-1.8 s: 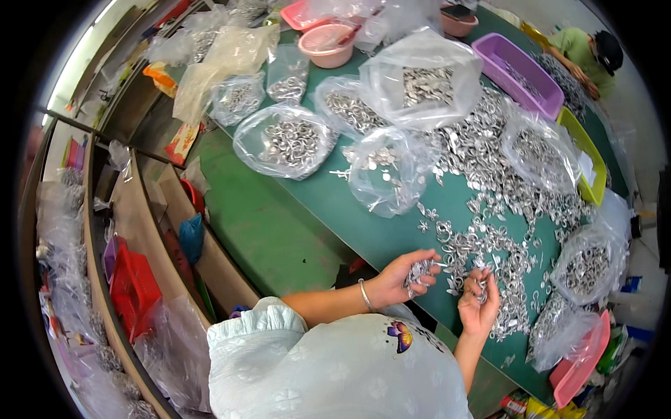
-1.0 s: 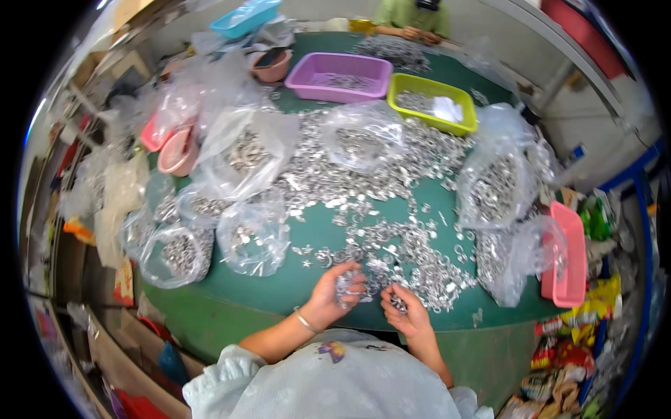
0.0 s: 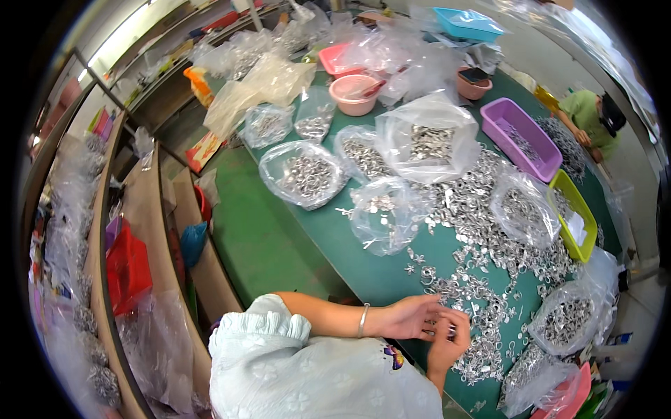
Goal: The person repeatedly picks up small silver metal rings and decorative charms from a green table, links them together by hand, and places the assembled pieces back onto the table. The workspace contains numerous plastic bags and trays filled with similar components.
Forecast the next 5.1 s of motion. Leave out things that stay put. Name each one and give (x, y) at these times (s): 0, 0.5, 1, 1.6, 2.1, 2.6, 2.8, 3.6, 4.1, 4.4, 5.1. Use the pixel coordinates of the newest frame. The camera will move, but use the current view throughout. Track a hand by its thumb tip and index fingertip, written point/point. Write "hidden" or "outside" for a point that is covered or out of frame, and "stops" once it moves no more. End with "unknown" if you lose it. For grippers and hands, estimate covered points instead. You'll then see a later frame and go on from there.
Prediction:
small handful of silver rings: (449, 331) (395, 266) (357, 154) hidden hidden hidden hidden hidden hidden hidden hidden
tangled cluster of silver rings: hidden hidden hidden hidden (431, 277) (431, 282) (437, 291) (449, 315) stops
left hand: (443, 300)/(454, 315) (392, 247)/(406, 250) (355, 137)/(355, 135) (420, 277)/(435, 270) (427, 273)/(433, 269) (425, 278)/(431, 275) (430, 285)/(436, 279) (440, 309)/(454, 298) (437, 308)/(448, 298) (441, 330)/(445, 319) (444, 309)/(444, 307)
right hand: (440, 319)/(447, 312) (437, 303)/(437, 298) (429, 315)/(427, 312) (442, 307)/(457, 293) (459, 270)/(469, 265) (463, 297)/(462, 285) (451, 306)/(451, 292) (446, 315)/(451, 304) (443, 320)/(458, 305) (438, 318)/(457, 306) (448, 315)/(460, 302)

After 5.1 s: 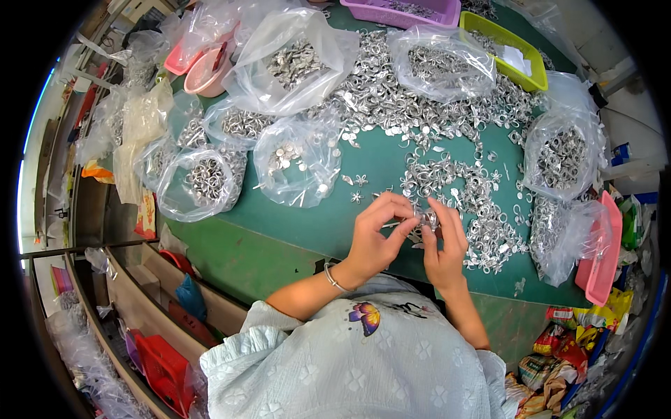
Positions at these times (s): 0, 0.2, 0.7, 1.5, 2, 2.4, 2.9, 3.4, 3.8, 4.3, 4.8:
tangled cluster of silver rings: (427, 221) (425, 226) (433, 220) (428, 228) (423, 226) (422, 225) (423, 227) stops
left hand: (415, 221)/(412, 219) (411, 219)/(417, 221) (416, 220)/(418, 218) (413, 234)/(425, 214) (410, 234)/(415, 211) (410, 230)/(416, 215) (409, 226)/(416, 225) (407, 233)/(407, 230) (406, 235)/(406, 238) (409, 234)/(419, 225) (408, 229)/(417, 222)
right hand: (424, 225)/(428, 203) (424, 228)/(425, 209) (430, 224)/(429, 208) (426, 236)/(428, 218) (429, 231)/(423, 219) (423, 229)/(423, 218) (416, 236)/(425, 218) (419, 240)/(427, 222) (416, 239)/(427, 229) (421, 235)/(426, 234) (422, 235)/(429, 224)

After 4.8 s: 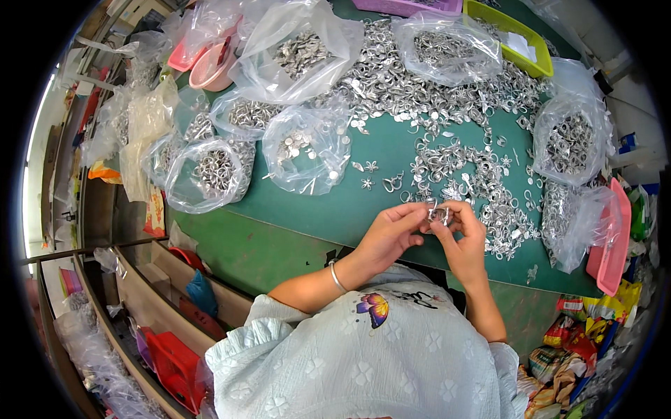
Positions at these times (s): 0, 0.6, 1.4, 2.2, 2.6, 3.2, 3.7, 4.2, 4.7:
tangled cluster of silver rings: (437, 215) (437, 239) (524, 238) hidden hidden hidden hidden hidden hidden
interlinked bunch of silver rings: hidden hidden hidden (408, 153) (393, 168) (378, 181) (408, 195) (387, 193) (433, 202)
left hand: (420, 214)/(429, 207) (399, 242)/(406, 229) (414, 207)/(421, 188) (407, 154)/(409, 133) (395, 166)/(401, 151) (382, 181)/(387, 170) (405, 202)/(416, 173) (399, 196)/(403, 182) (431, 212)/(429, 199)
right hand: (434, 220)/(441, 209) (417, 247)/(425, 220) (543, 231)/(530, 226) (448, 234)/(455, 200) (495, 195)/(499, 175) (449, 172)/(451, 169) (447, 198)/(442, 185) (462, 186)/(452, 185) (452, 191)/(451, 195)

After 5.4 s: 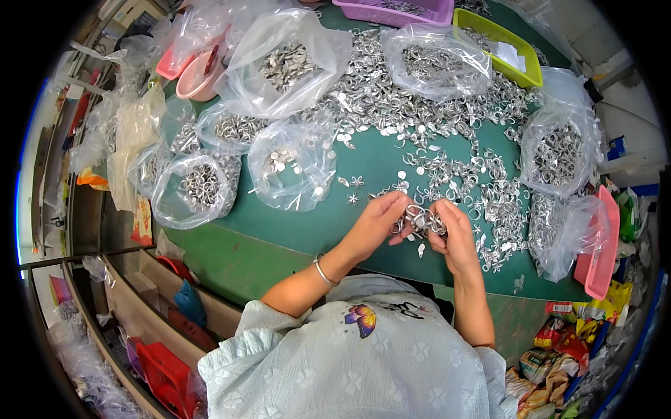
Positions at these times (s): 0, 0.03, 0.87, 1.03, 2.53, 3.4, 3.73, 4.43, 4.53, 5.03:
interlinked bunch of silver rings: (419, 220) (419, 220) (420, 227) (423, 221) (419, 225) (420, 228) (417, 229) (424, 234) (421, 236) (420, 239)
left hand: (410, 209)/(413, 215) (410, 210)/(413, 216) (404, 207)/(403, 221) (400, 202)/(403, 207) (410, 219)/(416, 215) (410, 223)/(416, 213) (413, 236)/(414, 217) (407, 238)/(418, 224) (409, 237)/(419, 222) (419, 249)/(427, 234)
right hand: (440, 200)/(434, 218) (440, 199)/(434, 217) (437, 201)/(430, 219) (440, 199)/(429, 217) (436, 216)/(432, 237) (440, 211)/(439, 231) (442, 211)/(437, 228) (439, 222)/(434, 243) (435, 225)/(429, 244) (455, 224)/(447, 248)

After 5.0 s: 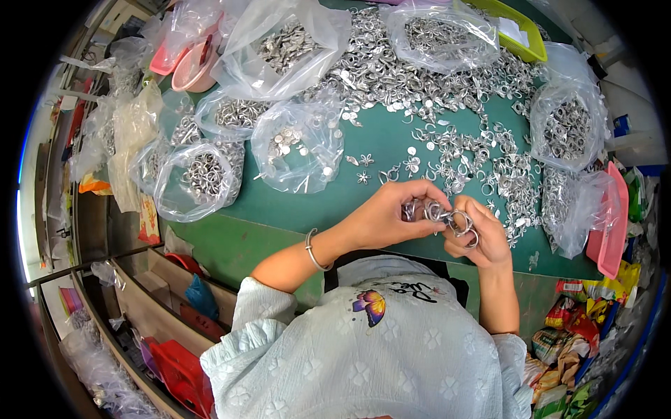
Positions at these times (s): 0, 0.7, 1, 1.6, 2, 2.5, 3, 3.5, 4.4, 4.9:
interlinked bunch of silver rings: (436, 215) (434, 211) (433, 218) (432, 211) (432, 223) (417, 202) (422, 193) (438, 198) stops
left hand: (435, 225)/(443, 209) (431, 224)/(437, 205) (426, 225)/(441, 208) (433, 227)/(435, 210) (433, 238)/(440, 213) (428, 216)/(433, 197) (414, 189)/(427, 181) (433, 203)/(440, 185) (432, 195)/(430, 196) (414, 180)/(423, 192)
right hand: (471, 199)/(464, 224) (463, 204)/(449, 215) (461, 215)/(446, 224) (449, 212)/(449, 202) (452, 204)/(444, 206) (488, 179)/(466, 190) (472, 192)/(457, 185) (438, 208)/(439, 205) (456, 196)/(455, 192) (443, 203)/(447, 188)

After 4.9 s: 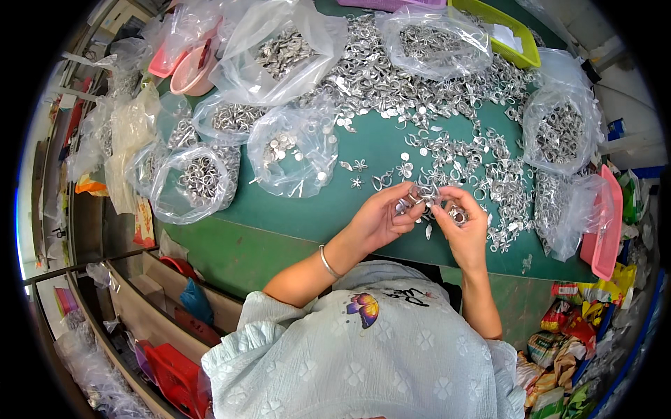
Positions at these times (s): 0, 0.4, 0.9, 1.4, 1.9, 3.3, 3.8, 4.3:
left hand: (406, 185)/(415, 196) (412, 194)/(417, 206) (424, 215)/(425, 196) (416, 200)/(415, 193) (406, 189)/(413, 201) (419, 213)/(420, 199) (409, 194)/(419, 197) (410, 204)/(419, 195)
right hand: (435, 207)/(440, 192) (436, 201)/(437, 189) (445, 195)/(440, 206) (446, 194)/(440, 208) (424, 209)/(430, 188) (449, 195)/(442, 192) (444, 200)/(433, 198) (442, 200)/(435, 198)

